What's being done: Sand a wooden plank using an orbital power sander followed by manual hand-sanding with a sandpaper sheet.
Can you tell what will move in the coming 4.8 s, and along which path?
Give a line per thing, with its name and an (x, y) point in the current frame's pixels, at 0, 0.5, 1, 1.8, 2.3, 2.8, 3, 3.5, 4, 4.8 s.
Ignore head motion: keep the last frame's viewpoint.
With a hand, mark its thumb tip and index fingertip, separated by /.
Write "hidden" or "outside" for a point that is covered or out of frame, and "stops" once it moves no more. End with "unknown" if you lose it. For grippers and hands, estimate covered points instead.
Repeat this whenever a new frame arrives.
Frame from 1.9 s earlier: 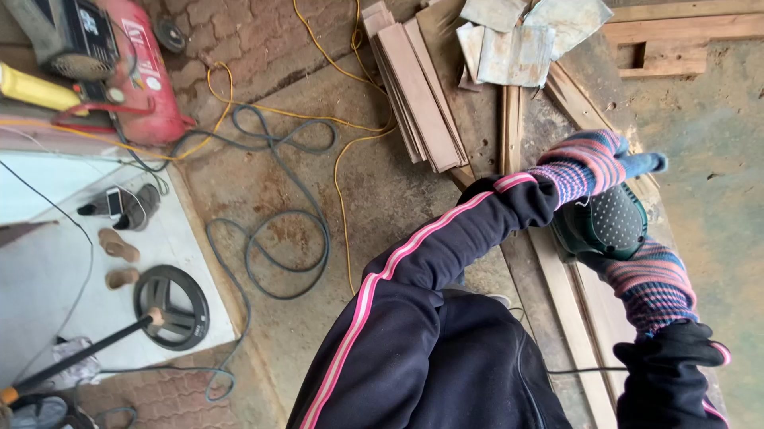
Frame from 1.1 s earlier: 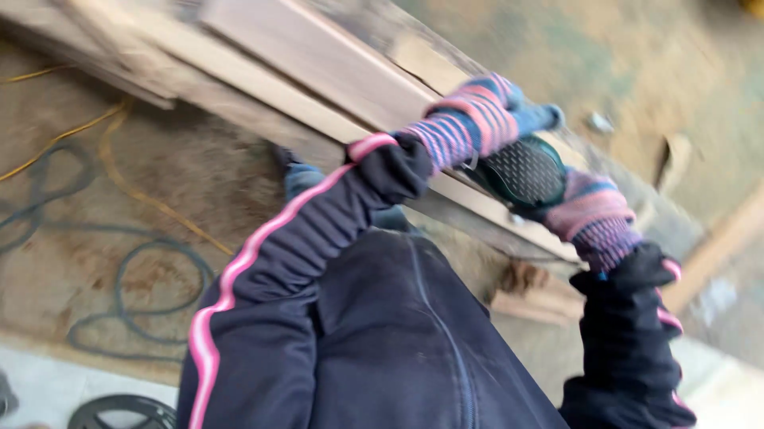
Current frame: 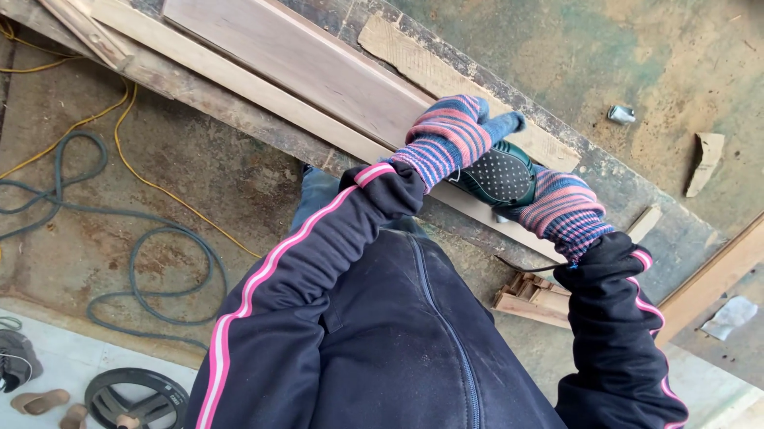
green orbital power sander: (495, 175) (476, 168) (443, 147) (336, 84) (249, 24) outside (290, 70) (530, 191) (538, 198) (530, 192)
left hand: (521, 122)/(477, 133) (496, 111)/(457, 122) (458, 84)/(424, 97) (336, 7)/(317, 33) outside outside outside (546, 156)/(507, 154) (560, 160)/(513, 165) (550, 150)/(504, 158)
right hand: (496, 209)/(513, 190) (477, 201)/(499, 189) (445, 183)/(472, 172) (339, 127)/(366, 109) (263, 67)/(302, 64) (166, 33)/(174, 25) (348, 143)/(351, 127) (542, 225)/(557, 214) (551, 228)/(561, 208) (539, 224)/(549, 207)

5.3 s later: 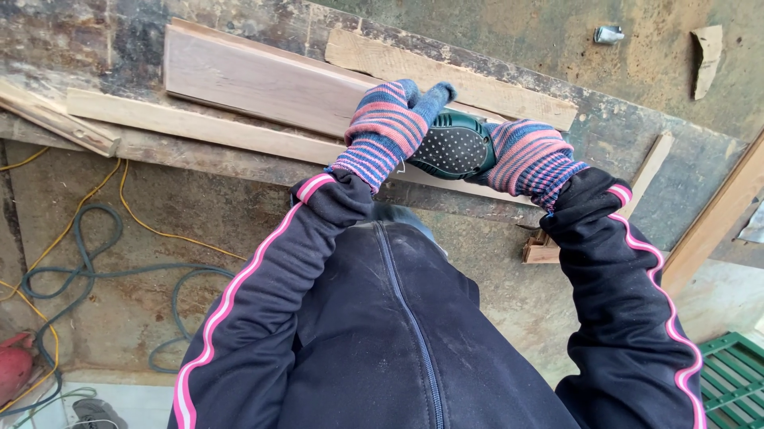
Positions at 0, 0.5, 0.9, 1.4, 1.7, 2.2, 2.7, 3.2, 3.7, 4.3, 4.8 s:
green orbital power sander: (451, 145) (407, 137) (373, 128) (301, 113) (266, 97) (217, 79) (90, 85) (382, 136) (530, 157) (523, 159) (521, 159)
left hand: (448, 93)/(416, 113) (401, 75)/(372, 101) (362, 61)/(338, 89) (279, 39)/(261, 74) (238, 17)/(226, 54) outside/(167, 25) (172, 4)/(159, 13) (367, 80)/(346, 91) (546, 115)/(497, 130) (533, 114)/(488, 130) (527, 113)/(484, 131)
right hand: (468, 177)/(485, 154) (426, 171)/(446, 152) (391, 165)/(414, 146) (323, 151)/(349, 133) (295, 136)/(323, 118) (276, 114)/(297, 108) (176, 128)/(182, 123) (431, 176)/(435, 154) (558, 182)/(564, 166) (553, 190)/(563, 170) (545, 186)/(560, 169)

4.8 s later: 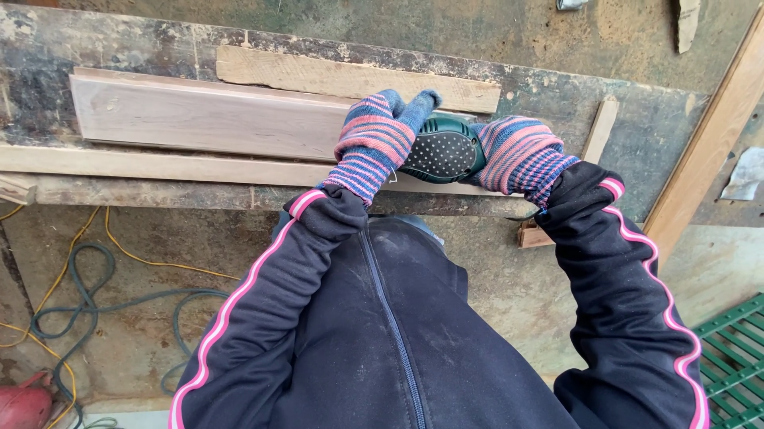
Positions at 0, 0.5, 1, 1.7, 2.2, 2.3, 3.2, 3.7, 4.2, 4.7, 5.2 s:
green orbital power sander: (442, 149) (434, 150) (419, 147) (359, 136) (329, 131) (326, 131) (284, 124) (248, 118) (213, 113) (205, 114) (113, 99)
left hand: (435, 101)/(404, 125) (427, 101)/(398, 124) (408, 98)/(382, 122) (343, 82)/(325, 110) (312, 75)/(297, 103) (307, 73)/(293, 101) (257, 62)/(246, 96) (216, 54)/(213, 84) (175, 50)/(175, 82) (163, 67)/(149, 74) (82, 54)/(88, 57)
right hand: (467, 174)/(484, 154) (457, 174)/(467, 149) (442, 173)/(460, 151) (384, 162)/(404, 142) (352, 164)/(367, 135) (353, 162)/(370, 137) (303, 155)/(323, 128) (272, 152)/(297, 126) (242, 141)/(272, 124) (244, 145)/(260, 132) (179, 139)/(187, 135)

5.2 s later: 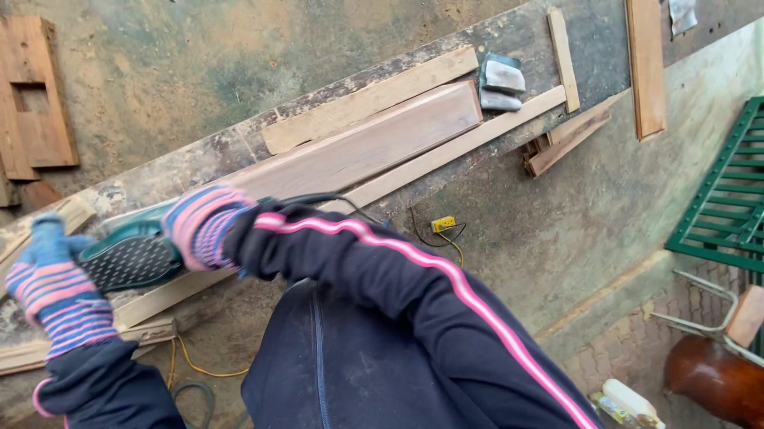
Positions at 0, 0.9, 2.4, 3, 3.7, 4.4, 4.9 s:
green orbital power sander: (131, 253) (411, 144) (456, 132) (450, 136) (421, 145) (371, 165) (317, 185)
left hand: (89, 232)/(94, 232) (382, 102)/(360, 131) (430, 93)/(410, 130) (418, 98)/(401, 132) (388, 106)/(372, 142) (331, 127)/(323, 158) (272, 145)/(270, 177)
right hand: (202, 254)/(206, 248) (458, 163)/(464, 134) (493, 142)/(496, 120) (485, 150)/(474, 122) (457, 160)/(468, 130) (408, 183)/(408, 153) (353, 201)/(363, 171)

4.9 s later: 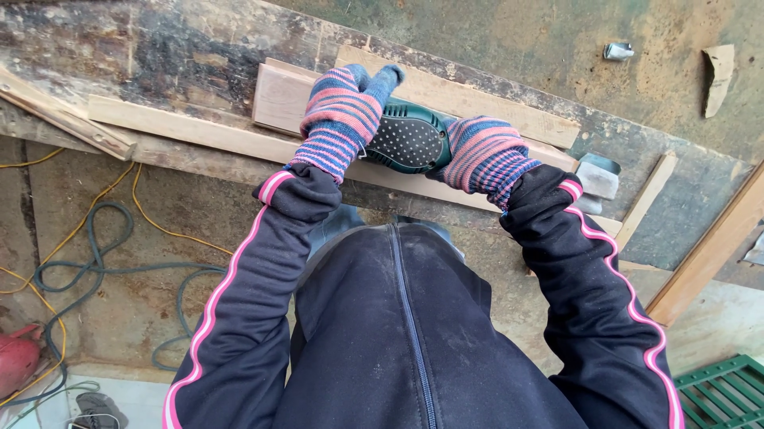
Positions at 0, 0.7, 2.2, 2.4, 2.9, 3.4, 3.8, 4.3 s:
green orbital power sander: (406, 137) (335, 118) (348, 160) (531, 182) (642, 303) (646, 280) (638, 236) (651, 254)
wide pinkish wooden plank: (284, 99) (284, 99) (284, 99) (284, 99) (457, 139) (471, 160) (269, 57) (401, 141)
left hand: (398, 75)/(369, 100) (319, 50)/(297, 80) (252, 11)/(291, 56) (398, 106)/(373, 45) (414, 135)/(392, 67) (436, 189)/(394, 147) (314, 189)/(280, 181) (443, 206)/(427, 198)
right hand: (428, 173)/(452, 155) (357, 154)/(380, 134) (387, 230)/(389, 189) (525, 258)/(522, 239) (607, 330)/(623, 319) (614, 315)/(635, 296) (609, 282)/(632, 252) (628, 293)/(637, 267)

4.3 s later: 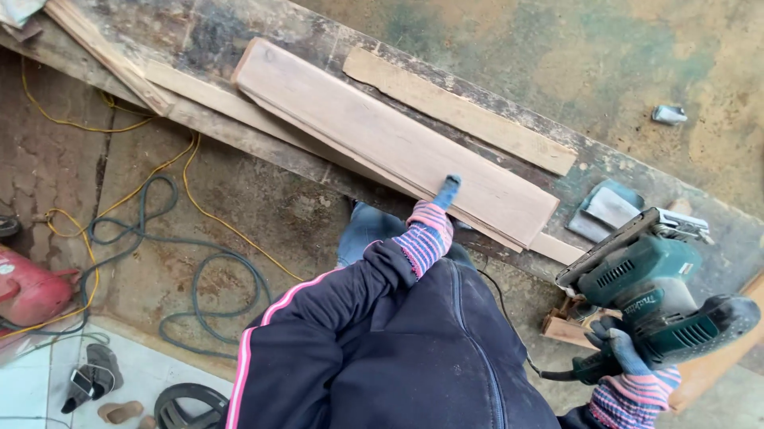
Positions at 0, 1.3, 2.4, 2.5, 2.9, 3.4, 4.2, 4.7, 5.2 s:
green orbital power sander: (651, 292) (564, 245) (500, 209) (501, 211) (486, 205) (437, 189) (367, 154) (325, 132) (278, 123)
wide pinkish wooden plank: (394, 145) (360, 144) stops
left hand: (428, 214)/(412, 204) (513, 203)/(509, 161) (509, 164)/(483, 167) (509, 167)/(482, 164) (494, 161)/(468, 164) (438, 143)/(421, 145) (362, 103)/(354, 105) (320, 82)/(318, 92) (275, 74)/(271, 96)
right hand: (618, 334)/(635, 307) (559, 277)/(579, 245) (509, 232)/(535, 228) (514, 233)/(534, 230) (506, 229)/(526, 220) (451, 215)/(470, 206) (373, 182)/(402, 174) (326, 159)/(355, 147) (280, 149)/(305, 136)

